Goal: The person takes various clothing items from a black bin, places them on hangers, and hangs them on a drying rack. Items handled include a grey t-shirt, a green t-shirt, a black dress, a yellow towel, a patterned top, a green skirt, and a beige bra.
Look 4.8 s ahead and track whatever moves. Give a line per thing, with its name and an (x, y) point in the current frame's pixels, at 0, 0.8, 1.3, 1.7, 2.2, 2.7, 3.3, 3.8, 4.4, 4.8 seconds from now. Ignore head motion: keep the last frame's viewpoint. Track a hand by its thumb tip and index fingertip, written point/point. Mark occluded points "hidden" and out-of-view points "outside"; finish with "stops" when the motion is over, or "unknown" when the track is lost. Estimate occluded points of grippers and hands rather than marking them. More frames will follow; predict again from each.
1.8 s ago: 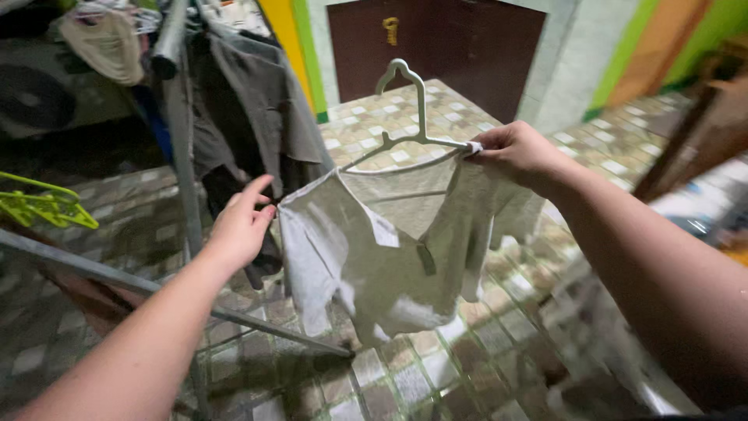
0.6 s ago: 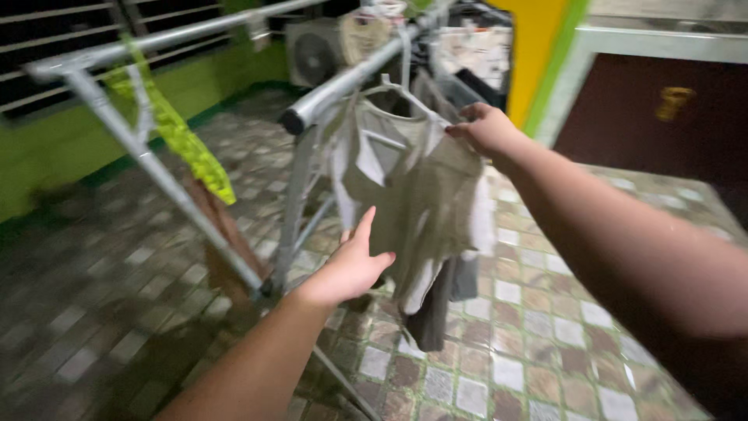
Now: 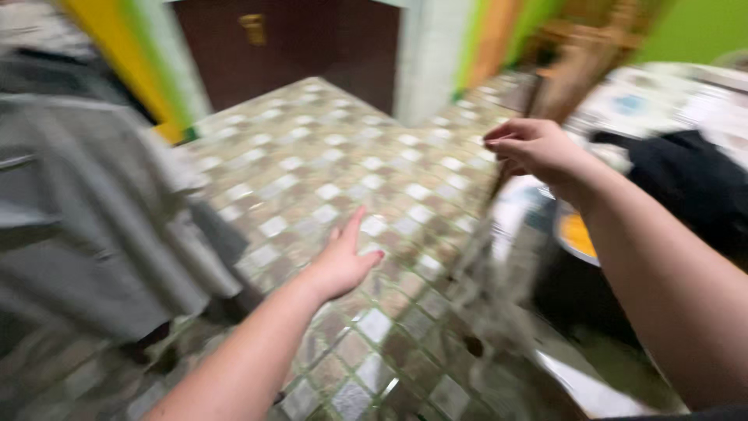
green t-shirt: hidden (719, 170) (582, 189) (387, 377) outside outside outside outside outside outside
left hand: (382, 254)/(358, 202) (660, 224)/(614, 147) (464, 171)/(446, 134) (145, 262)/(131, 228) (336, 414)/(264, 258) outside outside (186, 343)/(164, 361) outside (133, 403)/(143, 343)
right hand: (494, 144)/(488, 145) outside outside (439, 266)/(445, 250) (320, 354)/(279, 358) (300, 367)/(267, 417) outside outside (419, 348)/(407, 289) (448, 266)/(444, 206)

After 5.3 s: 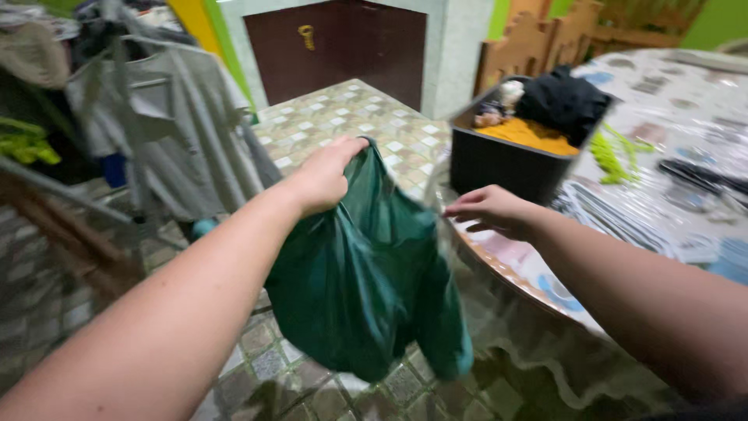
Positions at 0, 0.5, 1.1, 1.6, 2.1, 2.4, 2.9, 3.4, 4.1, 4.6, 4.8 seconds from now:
green t-shirt: (362, 281) (485, 347) (520, 339) (436, 330) (333, 288) (282, 269) (225, 249) (231, 211) (249, 139) (257, 148) (248, 149)
white plastic hanger: hidden hidden outside (512, 154) (354, 126) (282, 132) (188, 160) (127, 148) (247, 47) (248, 51) (229, 56)
left hand: (336, 171)/(364, 143) (423, 251)/(463, 224) (475, 256)/(506, 224) (366, 194)/(417, 162) (151, 241)/(199, 206) (204, 200)/(211, 199) (130, 174)/(133, 178) (100, 159)/(95, 197) (170, 112)/(166, 115) (181, 98)/(157, 64) (183, 125)/(162, 87)
right hand: (456, 207)/(451, 210) (653, 286)/(654, 283) (711, 264)/(684, 224) (578, 129)/(480, 174) (358, 118)/(364, 150) (268, 123)/(295, 154) (272, 144)/(286, 163) (257, 111)/(245, 114) (269, 48)/(267, 57) (271, 59)/(273, 66) (247, 60)/(251, 66)

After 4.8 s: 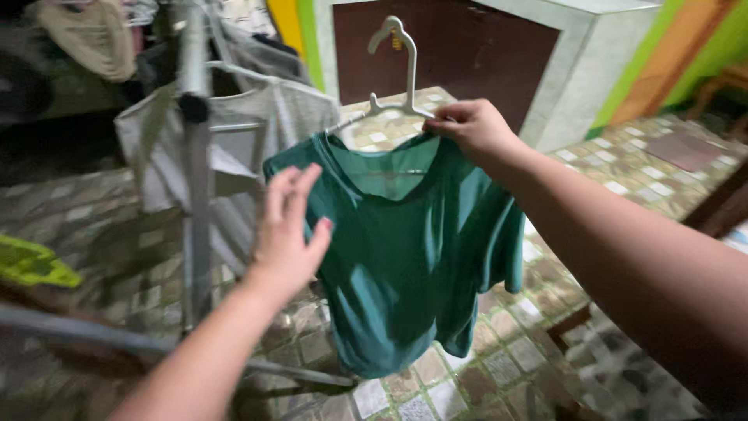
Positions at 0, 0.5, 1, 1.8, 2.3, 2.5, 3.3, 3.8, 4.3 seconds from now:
green t-shirt: (397, 251) (319, 192) (278, 218) stops
white plastic hanger: (397, 109) (265, 79) hidden hidden hidden hidden hidden (313, 142) (313, 142)
black garment: hidden hidden hidden outside outside outside (703, 196) (498, 372) outside
left hand: (325, 224)/(311, 168) (372, 266)/(351, 207) (436, 204)/(423, 169) outside outside outside (725, 220)/(715, 190) (448, 321)/(445, 275) (524, 366)/(500, 341)
right hand: (426, 122)/(426, 129) (329, 94)/(331, 98) (441, 126)/(437, 114) outside outside outside outside (682, 211)/(657, 216) (689, 420)/outside

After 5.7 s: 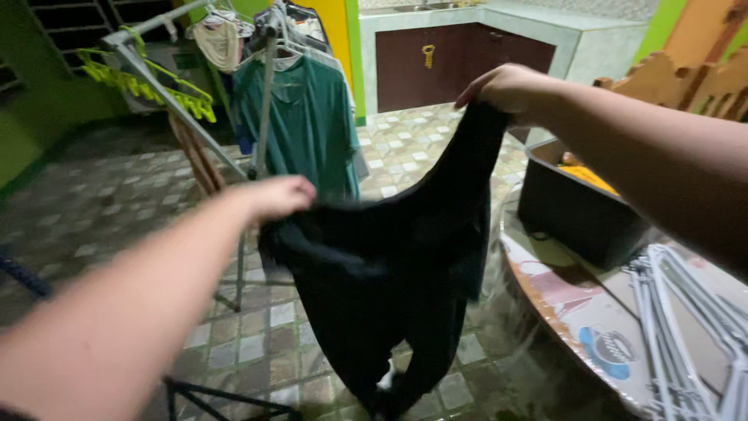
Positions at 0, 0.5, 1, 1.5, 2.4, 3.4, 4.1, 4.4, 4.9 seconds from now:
black garment: (386, 275) (377, 188) (365, 181) (400, 223) outside outside outside (486, 350) (314, 319)
black plastic hanger: hidden hidden hidden hidden hidden outside outside outside (495, 124)
left hand: (304, 203)/(309, 197) (261, 86)/(258, 82) (265, 98)/(263, 98) (367, 107)/(379, 105) outside outside outside (531, 229)/(515, 205) (273, 217)/(253, 190)
right hand: (472, 80)/(457, 84) (478, 55)/(463, 53) (481, 72)/(470, 69) (488, 129)/(472, 122) outside outside outside outside/(698, 279) (441, 174)/(461, 190)

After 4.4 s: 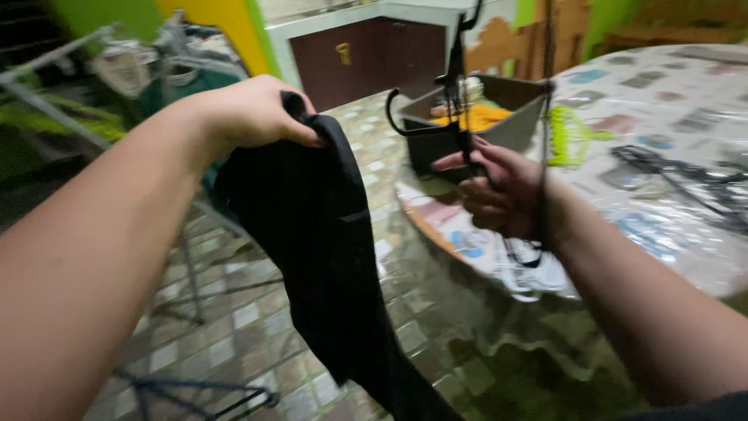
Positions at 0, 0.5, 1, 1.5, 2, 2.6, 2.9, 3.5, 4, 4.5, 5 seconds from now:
black garment: (316, 240) (216, 259) (166, 240) (174, 232) (138, 194) (146, 183) (148, 175) (179, 188) (181, 156) (258, 125) (268, 112)
black plastic hanger: (479, 117) (299, 85) (231, 99) (202, 126) (165, 186) (160, 81) (157, 72) (140, 75) (188, 52) (230, 32) (232, 35)
left hand: (318, 147)/(313, 136) (147, 185)/(134, 172) (61, 94)/(88, 109) (94, 104)/(112, 114) (73, 74)/(95, 88) (26, 107)/(26, 104) (82, 81)/(67, 79) (91, 85)/(78, 89) (104, 58)/(95, 65) (184, 62)/(173, 58) (86, 68)/(99, 78)
right hand: (469, 152)/(439, 162) (276, 130)/(293, 139) (248, 112)/(229, 125) (227, 138)/(210, 154) (195, 173)/(183, 180) (162, 72)/(158, 70) (159, 61)/(153, 53) (258, 144)/(262, 153) (219, 78)/(221, 59) (247, 46)/(240, 38) (252, 55)/(248, 48)

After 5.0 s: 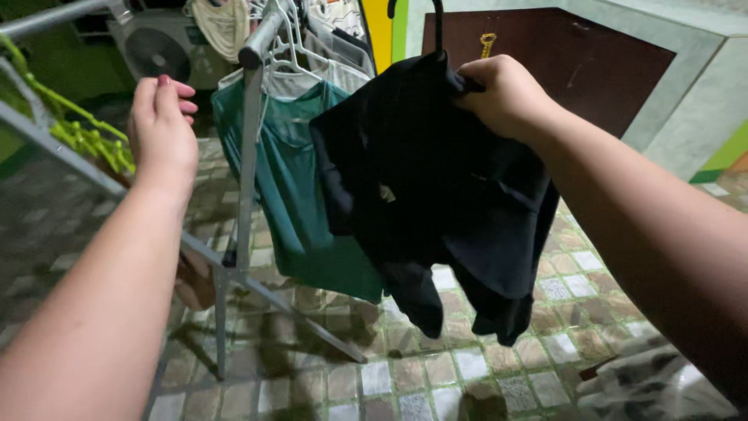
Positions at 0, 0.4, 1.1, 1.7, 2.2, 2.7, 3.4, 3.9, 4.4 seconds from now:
black garment: (432, 187) (387, 190) (345, 198) (354, 228) stops
black plastic hanger: (435, 58) (378, 50) (323, 54) hidden hidden hidden hidden hidden hidden
left hand: (168, 82)/(188, 97) (219, 62)/(257, 87) (266, 80)/(288, 95) (427, 181)/(436, 161) (707, 333)/(715, 330) outside outside outside (593, 330)/(624, 324)
right hand: (459, 106)/(453, 89) (407, 91)/(402, 69) (359, 107)/(353, 88) (503, 185)/(517, 168) outside outside outside outside outside

